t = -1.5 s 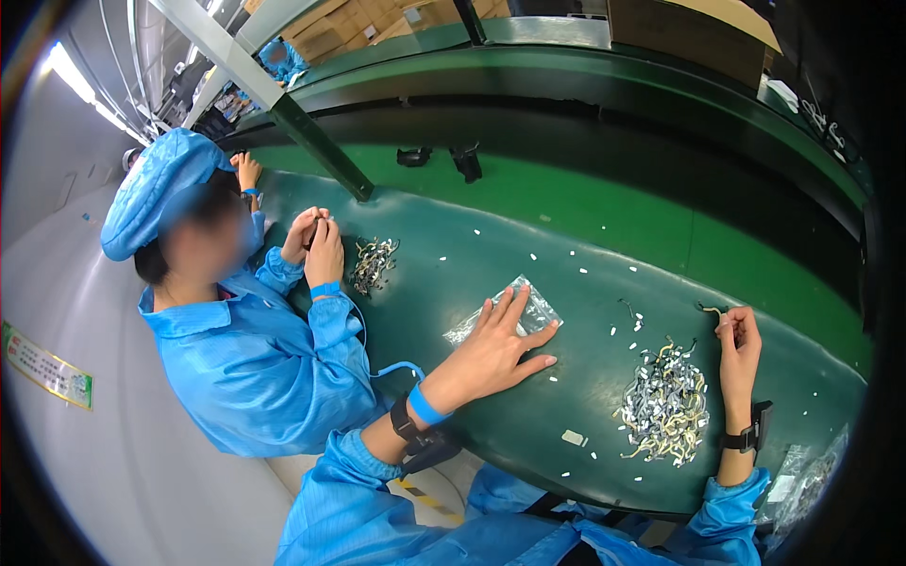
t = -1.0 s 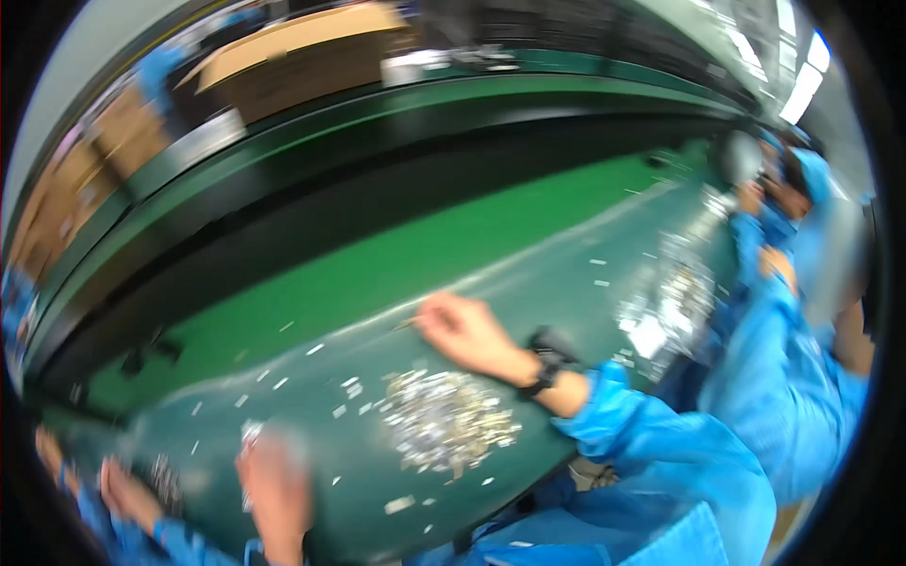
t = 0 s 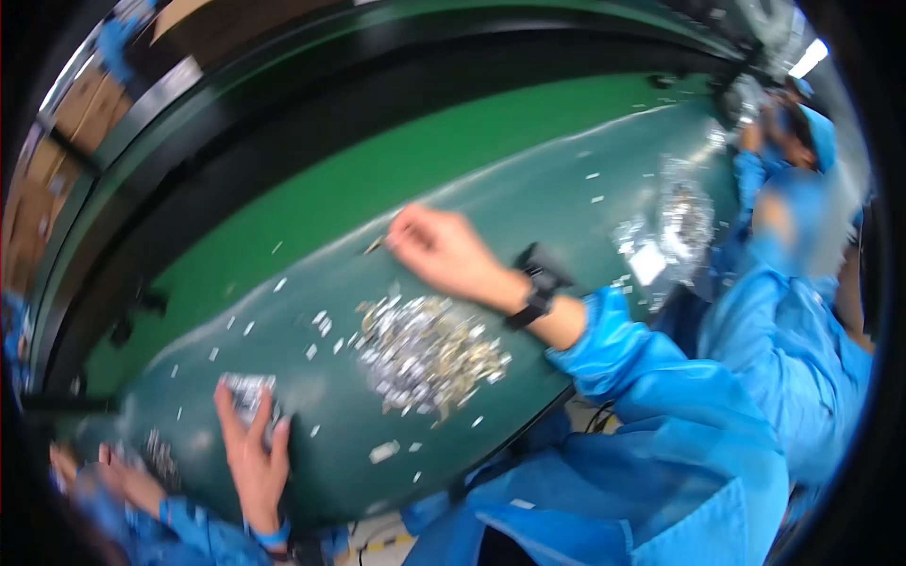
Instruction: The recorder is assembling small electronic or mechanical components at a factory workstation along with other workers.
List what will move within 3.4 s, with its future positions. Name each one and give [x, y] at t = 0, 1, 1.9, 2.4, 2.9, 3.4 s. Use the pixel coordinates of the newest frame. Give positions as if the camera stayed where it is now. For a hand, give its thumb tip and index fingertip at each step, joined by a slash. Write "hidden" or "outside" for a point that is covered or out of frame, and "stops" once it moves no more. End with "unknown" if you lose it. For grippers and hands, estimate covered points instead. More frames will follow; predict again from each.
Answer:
small connector with yellow and black wires: [378, 242] [401, 225] [383, 244] [418, 256] [399, 238] [401, 239]
left hand: [283, 429]/[265, 395] [180, 319]/[142, 314] unknown
right hand: [394, 242]/[396, 240] [415, 220]/[420, 223] [403, 242]/[407, 239] [427, 249]/[433, 250] [412, 230]/[419, 231] [410, 240]/[415, 240]

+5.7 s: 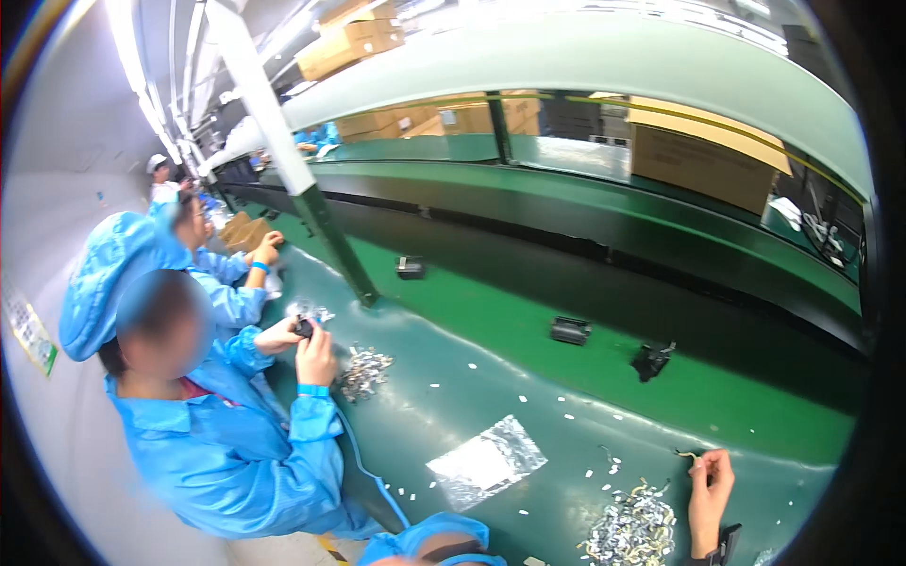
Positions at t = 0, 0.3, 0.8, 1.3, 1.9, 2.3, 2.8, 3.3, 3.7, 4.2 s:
small connector with yellow and black wires: [689, 454] [690, 455] [689, 457] [688, 456] [691, 454] [684, 455] [667, 444] [667, 446] [670, 448] [671, 452]
right hand: [700, 463]/[702, 467] [702, 461]/[703, 466] [697, 465]/[700, 469] [698, 462]/[699, 467] [702, 460]/[702, 466] [696, 462]/[697, 467] [672, 455]/[675, 451] [673, 456]/[677, 453] [677, 456]/[680, 458] [678, 461]/[681, 462]

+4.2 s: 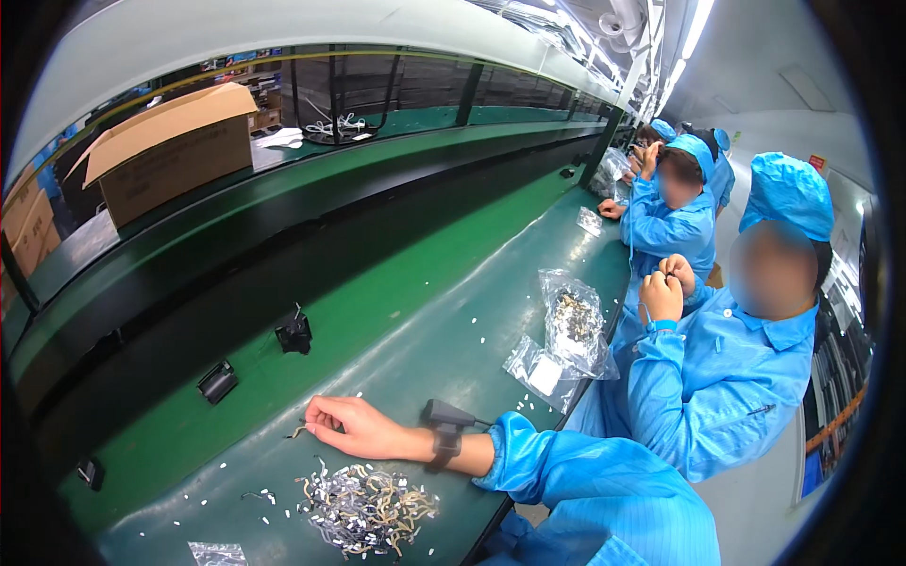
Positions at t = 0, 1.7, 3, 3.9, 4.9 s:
small connector with yellow and black wires: [297, 430] [327, 408] [325, 386] [321, 398] [321, 402]
right hand: [312, 428]/[316, 424] [322, 407]/[327, 388] [340, 378]/[344, 383] [336, 389]/[341, 392] [334, 392]/[340, 397]

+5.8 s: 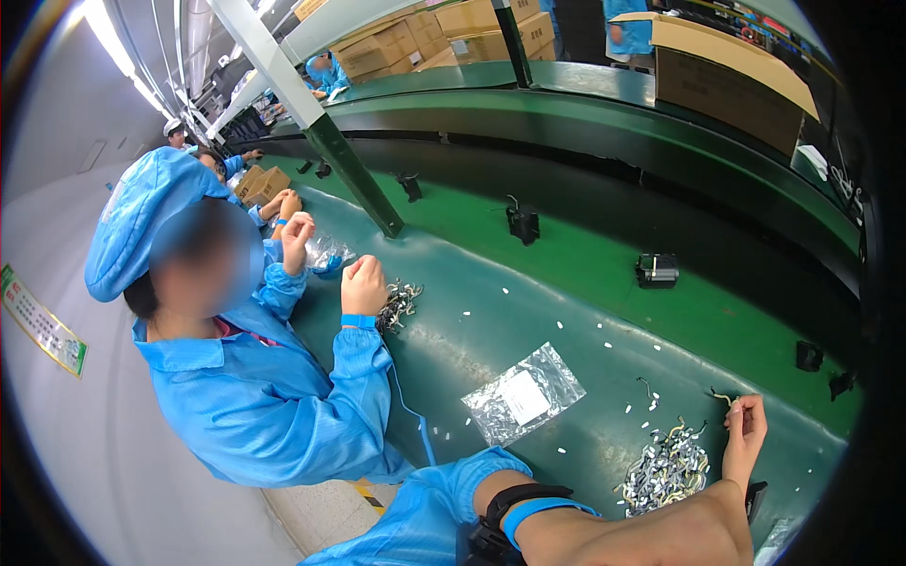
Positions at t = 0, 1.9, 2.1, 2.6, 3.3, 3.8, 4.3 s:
small connector with yellow and black wires: [723, 396] hidden [720, 393] [698, 381] [704, 387] [709, 395] [720, 392]

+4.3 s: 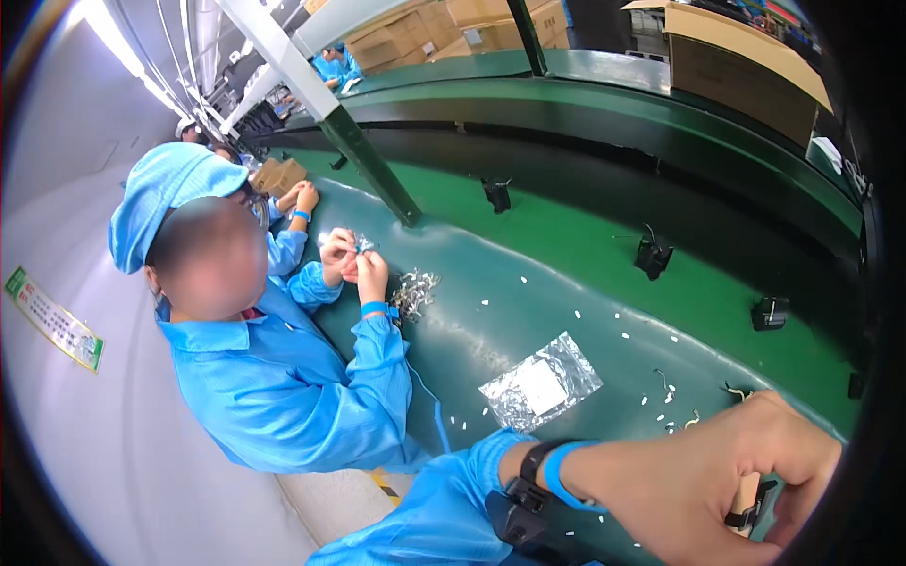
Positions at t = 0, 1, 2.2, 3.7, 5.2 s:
small connector with yellow and black wires: [738, 392] [739, 385] [726, 385] [830, 383] hidden
black plastic housing: [770, 313] [770, 313] [770, 313] [709, 262] [810, 295]
right hand: [746, 401]/[745, 407] [751, 393]/[750, 399] [736, 394]/[739, 392] [816, 417]/[841, 391] [787, 391]/[789, 395]

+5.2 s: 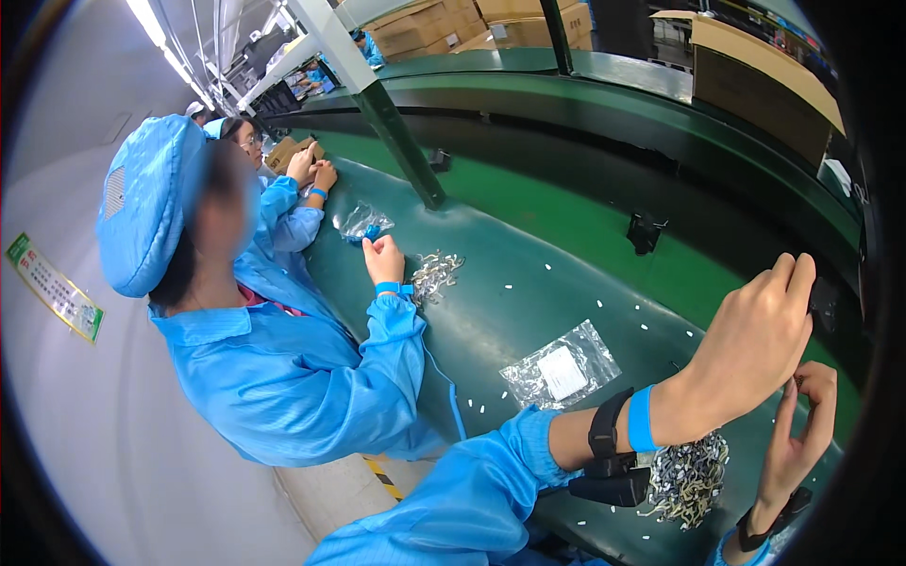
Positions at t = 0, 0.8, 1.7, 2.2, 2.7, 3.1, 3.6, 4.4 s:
small connector with yellow and black wires: hidden [827, 355] [826, 359] [820, 364] [813, 371] [811, 359] [811, 366] [819, 370]
black plastic housing: [821, 304] [808, 319] [813, 323] [818, 332] [753, 333] [742, 320] [742, 318] [759, 356]
left hand: [795, 318]/[796, 254] [788, 327]/[804, 286] [797, 332]/[809, 291] [814, 355]/[823, 298] [816, 312]/[811, 316] [810, 340]/[801, 313] [812, 340]/[803, 316] [807, 325]/[814, 325]
right hand: [797, 389]/[799, 391] [829, 370]/[832, 368] [831, 368]/[828, 367] [836, 378]/[837, 353] [815, 371]/[808, 380] [811, 365]/[805, 377] [811, 376]/[807, 374] [814, 370]/[832, 363]

